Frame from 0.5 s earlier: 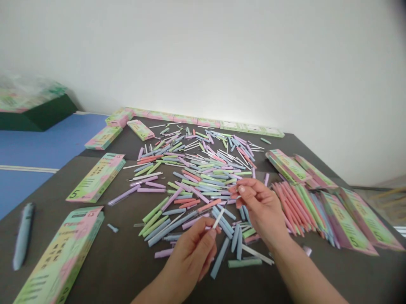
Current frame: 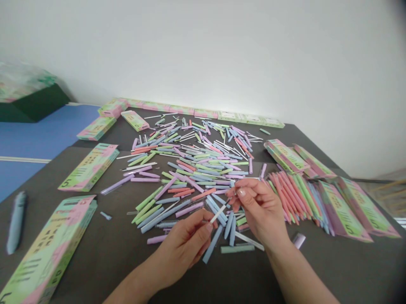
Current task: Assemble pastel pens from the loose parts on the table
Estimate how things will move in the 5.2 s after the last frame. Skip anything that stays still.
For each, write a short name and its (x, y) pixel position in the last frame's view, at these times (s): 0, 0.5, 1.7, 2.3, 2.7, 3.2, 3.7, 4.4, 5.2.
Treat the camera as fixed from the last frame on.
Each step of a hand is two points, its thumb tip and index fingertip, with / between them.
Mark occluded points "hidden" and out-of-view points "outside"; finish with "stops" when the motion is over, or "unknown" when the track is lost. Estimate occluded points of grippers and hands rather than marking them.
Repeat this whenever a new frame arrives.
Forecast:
white ink refill: (218, 215) (218, 214) (214, 211) (202, 199) (195, 192) (209, 209) (220, 218) (220, 218) hidden
pink pen front barrel: hidden hidden hidden (213, 148) (227, 155) (258, 191) (260, 203) (260, 207) (229, 220)
pink pen rear barrel: hidden hidden (202, 255) hidden hidden hidden hidden hidden (203, 224)
left hand: (214, 224)/(215, 236) (214, 224)/(216, 235) (211, 220)/(216, 232) (201, 207)/(206, 214) (194, 202)/(198, 205) (208, 215)/(212, 214) (214, 224)/(217, 230) (215, 225)/(216, 235) (212, 228)/(215, 222)
right hand: (240, 192)/(237, 186) (230, 201)/(228, 196) (234, 161)/(224, 167) (215, 150)/(216, 152) (228, 156)/(224, 157) (260, 194)/(257, 189) (261, 205)/(256, 200) (260, 210)/(256, 204) (227, 225)/(224, 220)

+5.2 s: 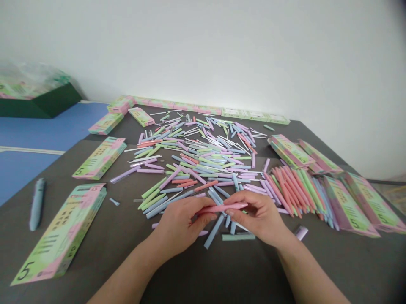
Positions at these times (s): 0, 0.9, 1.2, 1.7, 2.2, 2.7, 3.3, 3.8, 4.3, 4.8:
pink pen front barrel: (230, 207) (225, 204) (222, 203) (223, 202) (221, 205) (220, 204) (228, 189) (227, 190) (226, 191) (213, 202)
pink pen rear barrel: (204, 211) (205, 208) (206, 207) (206, 205) (205, 207) (206, 205) (203, 187) (201, 187) (202, 188) (191, 187)
left hand: (213, 215)/(216, 209) (210, 211)/(214, 206) (210, 210)/(213, 204) (209, 208)/(213, 202) (208, 210)/(208, 203) (207, 208)/(207, 205) (187, 183)/(192, 182) (189, 185)/(195, 184) (188, 186)/(194, 182) (183, 182)/(183, 173)
right hand: (227, 211)/(224, 207) (227, 211)/(224, 200) (226, 203)/(229, 210) (228, 205)/(226, 200) (225, 203)/(226, 210) (224, 204)/(225, 211) (238, 191)/(235, 195) (237, 189)/(234, 198) (235, 189)/(236, 203) (219, 210)/(217, 215)

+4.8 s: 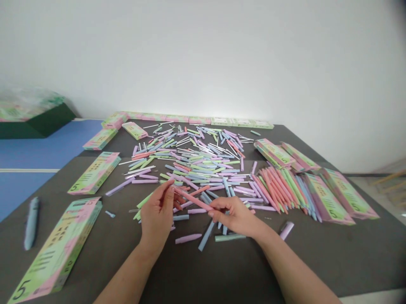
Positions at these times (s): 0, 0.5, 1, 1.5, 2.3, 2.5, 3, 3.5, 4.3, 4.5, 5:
pink pen front barrel: (204, 205) (204, 205) (267, 175) (291, 184) hidden hidden hidden hidden hidden hidden hidden
pink pen rear barrel: (183, 193) (184, 193) (252, 159) (285, 172) hidden hidden hidden hidden hidden hidden hidden
coral pen barrel with clear clip: (200, 191) (200, 191) (200, 191) (200, 191) (200, 191) (193, 195) (184, 186) (180, 183) (188, 217) (194, 227) (186, 228)
small pink pen plunger: hidden hidden hidden hidden hidden hidden hidden hidden (204, 190) (196, 196) (184, 192)
left hand: (175, 189)/(176, 181) (177, 189)/(177, 179) (178, 193)/(171, 177) (166, 193)/(158, 178) (166, 192)/(158, 179) (166, 192)/(160, 180) (177, 190)/(174, 177) (173, 187)/(172, 184) (183, 190)/(185, 197) (194, 198)/(198, 202) (182, 194)/(186, 199)
right hand: (210, 213)/(209, 218) (210, 214)/(207, 216) (270, 181)/(268, 180) (296, 190)/(297, 192) (199, 192)/(196, 193) (200, 193)/(199, 193) (193, 183)/(193, 186) (201, 194)/(200, 197) (202, 192)/(203, 193) (199, 195)/(196, 195) (180, 188)/(179, 189)

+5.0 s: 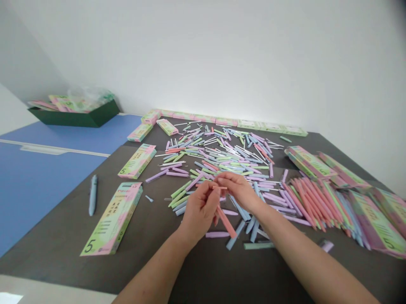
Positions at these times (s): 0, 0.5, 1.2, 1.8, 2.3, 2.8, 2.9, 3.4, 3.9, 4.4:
coral pen barrel with clear clip: (226, 222) (221, 237) (222, 235) (228, 235) (230, 235) stops
small pink pen plunger: (221, 188) (222, 193) (224, 194) (229, 197) stops
small metal spring: (167, 199) (164, 201) (217, 174) (244, 196) (257, 197) (245, 200) stops
left hand: (221, 190)/(223, 195) (219, 192)/(226, 195) (221, 193)/(226, 194) (226, 197)/(231, 197) stops
right hand: (215, 184)/(213, 185) (168, 201)/(170, 200) (217, 178)/(216, 180) (244, 205)/(238, 201) (251, 197)/(251, 196) (245, 203)/(246, 201) stops

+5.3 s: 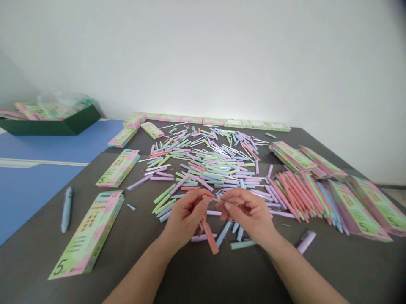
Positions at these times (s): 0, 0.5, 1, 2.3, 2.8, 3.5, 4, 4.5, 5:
coral pen barrel with clear clip: (210, 236) (210, 236) (213, 238) (215, 234) (215, 232) (211, 193) (214, 193) (222, 201) (221, 201)
small pink pen plunger: (214, 199) (214, 200) (216, 201) (217, 198) (217, 194) (230, 191) stops
left hand: (208, 199)/(214, 199) (208, 199)/(214, 200) (213, 202)/(219, 203) (215, 204)/(219, 189) (211, 201)/(216, 190) (199, 189)/(203, 193) (202, 191)/(206, 194) (221, 207)/(221, 208) (221, 208)/(220, 208)
right hand: (224, 205)/(222, 201) (225, 205)/(222, 201) (222, 207)/(220, 203) (219, 204)/(214, 201) (220, 196)/(216, 200) (238, 187)/(233, 190) (236, 189)/(231, 189) (234, 189)/(230, 188) (233, 191)/(226, 187)

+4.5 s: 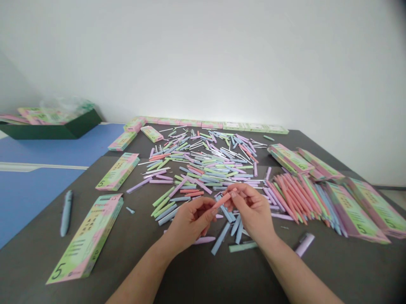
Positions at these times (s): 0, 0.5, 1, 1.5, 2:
coral pen barrel with clear clip: (219, 203) (219, 204) (214, 204) (207, 203) (211, 205)
small pink pen plunger: (232, 193) (230, 193) (234, 189) (218, 197) (230, 192)
right hand: (231, 192)/(228, 191) (230, 193)/(224, 190) (239, 187)/(234, 183) (223, 199)/(219, 194) (231, 196)/(232, 185)

